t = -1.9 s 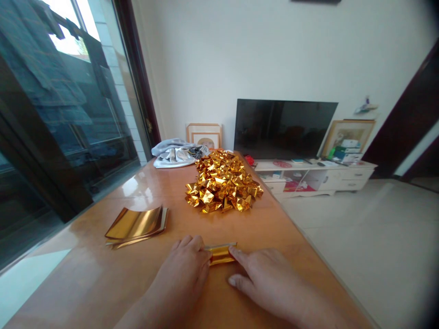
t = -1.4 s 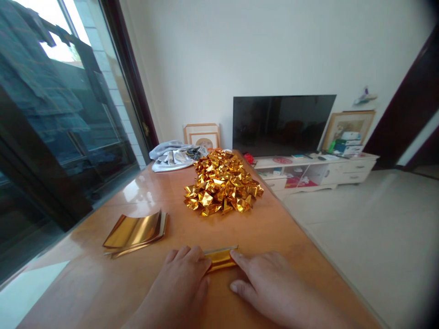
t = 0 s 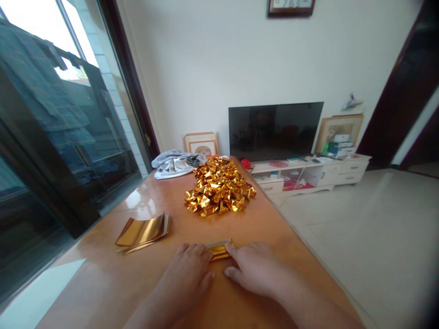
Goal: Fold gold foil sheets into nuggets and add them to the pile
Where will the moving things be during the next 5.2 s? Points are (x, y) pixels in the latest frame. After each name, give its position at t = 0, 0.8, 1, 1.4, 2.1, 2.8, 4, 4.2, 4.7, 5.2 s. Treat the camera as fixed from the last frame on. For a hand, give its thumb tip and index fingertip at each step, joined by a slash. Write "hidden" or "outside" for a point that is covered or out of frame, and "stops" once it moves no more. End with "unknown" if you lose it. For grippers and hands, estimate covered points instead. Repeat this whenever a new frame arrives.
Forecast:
left hand: (213, 274)/(215, 266) (226, 289)/(219, 264) (225, 290)/(220, 263) (226, 292)/(221, 263) (227, 296)/(225, 262) (227, 299)/(224, 265) (206, 248)/(208, 239) (206, 250)/(209, 246) (203, 253)/(206, 251) (201, 255)/(206, 254)
right hand: (227, 271)/(228, 250) (226, 278)/(228, 253) (227, 278)/(231, 253) (228, 268)/(225, 252) (239, 276)/(237, 269) (229, 276)/(232, 273) (229, 277)/(230, 270) (227, 275)/(230, 270) (229, 250)/(233, 259) (233, 249)/(236, 258)

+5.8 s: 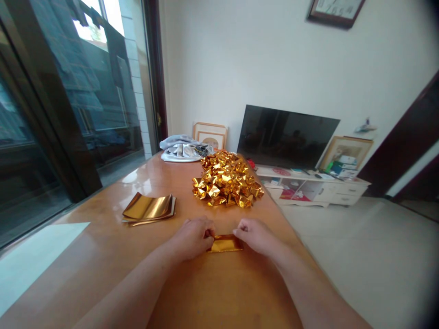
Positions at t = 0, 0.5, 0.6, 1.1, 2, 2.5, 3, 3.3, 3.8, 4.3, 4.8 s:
folded gold foil sheet: (225, 244) (224, 244) (224, 243) (223, 243) (223, 237) (226, 244) (231, 242) (221, 235) (214, 231) (216, 231) (217, 233)
left hand: (209, 240)/(213, 241) (211, 240)/(213, 239) (210, 240)/(213, 239) (210, 241)/(213, 238) (212, 240)/(215, 238) (229, 234)/(222, 244) (224, 239)/(224, 243) (215, 235)/(216, 231) (211, 232)/(210, 227) unknown
right hand: (236, 231)/(241, 237) (237, 235)/(240, 237) (238, 235)/(240, 236) (238, 239)/(238, 237) (233, 237)/(233, 229) (229, 232)/(232, 232) (234, 225)/(237, 231) (237, 223)/(237, 222) (221, 242)/(217, 239) (217, 244)/(218, 247) (220, 246)/(216, 248)

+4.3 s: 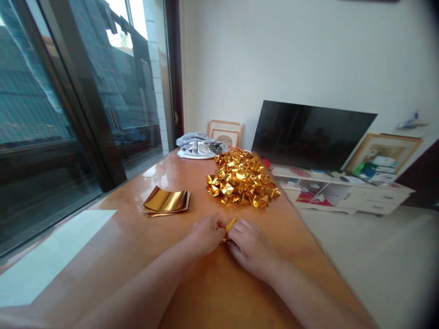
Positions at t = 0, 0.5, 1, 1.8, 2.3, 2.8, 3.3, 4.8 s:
right hand: (230, 242)/(230, 244) (232, 244)/(228, 245) (235, 250)/(231, 250) (232, 241)/(234, 245) (232, 237)/(236, 242) (232, 236)/(236, 240) stops

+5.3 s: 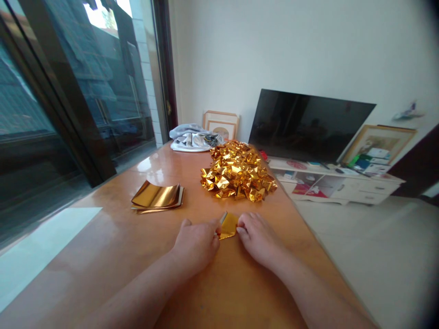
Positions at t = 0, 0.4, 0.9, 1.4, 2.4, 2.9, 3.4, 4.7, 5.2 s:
folded gold foil sheet: (228, 226) (226, 226) (223, 227) (222, 226) (222, 226) (225, 226) (228, 226) (231, 239) (232, 238)
left hand: (216, 235)/(219, 234) (214, 236)/(219, 235) (211, 237)/(219, 236) (210, 236)/(218, 236) (213, 233)/(218, 237) (215, 232)/(213, 228) (214, 230)/(213, 232) (222, 246)/(228, 245) (230, 251)/(228, 247)
right hand: (240, 229)/(241, 231) (234, 233)/(235, 234) (229, 235)/(229, 237) (224, 236)/(230, 238) (225, 231)/(232, 235) (237, 222)/(238, 222) (238, 223)/(234, 214) (233, 233)/(234, 228) (238, 231)/(237, 228)

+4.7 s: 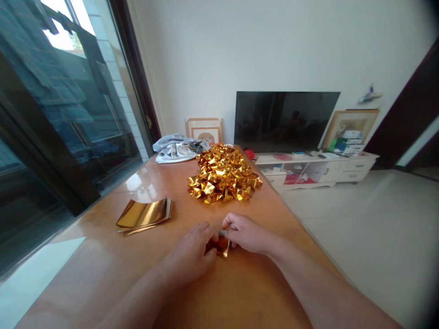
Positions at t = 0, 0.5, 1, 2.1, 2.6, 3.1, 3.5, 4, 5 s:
left hand: (213, 252)/(219, 249) (220, 255)/(218, 252) (221, 253)/(219, 253) (219, 241)/(215, 251) (216, 239)/(214, 246) (215, 237)/(214, 245) (215, 237)/(213, 244) (216, 238)/(214, 242) (211, 238)/(221, 245)
right hand: (223, 237)/(224, 231) (228, 234)/(226, 231) (239, 241)/(231, 244) (234, 247)/(232, 243) (233, 243)/(232, 241) (234, 239)/(232, 241) stops

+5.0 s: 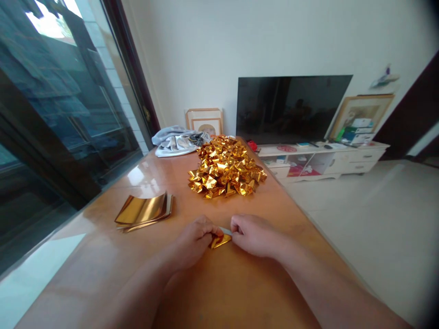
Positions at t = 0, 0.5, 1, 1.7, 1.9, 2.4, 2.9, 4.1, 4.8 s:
left hand: (212, 236)/(223, 243) (208, 243)/(228, 246) (207, 246)/(228, 246) (211, 250)/(226, 248) (211, 249)/(227, 247) (212, 249)/(226, 246) (211, 246)/(226, 243) (209, 245)/(217, 236) (210, 242)/(218, 241)
right hand: (237, 236)/(237, 236) (231, 239)/(236, 235) (225, 241)/(235, 234) (219, 244)/(234, 235) (219, 245)/(234, 236) (217, 248)/(233, 235) (226, 253)/(234, 237) (224, 228)/(233, 229) (232, 235)/(232, 236)

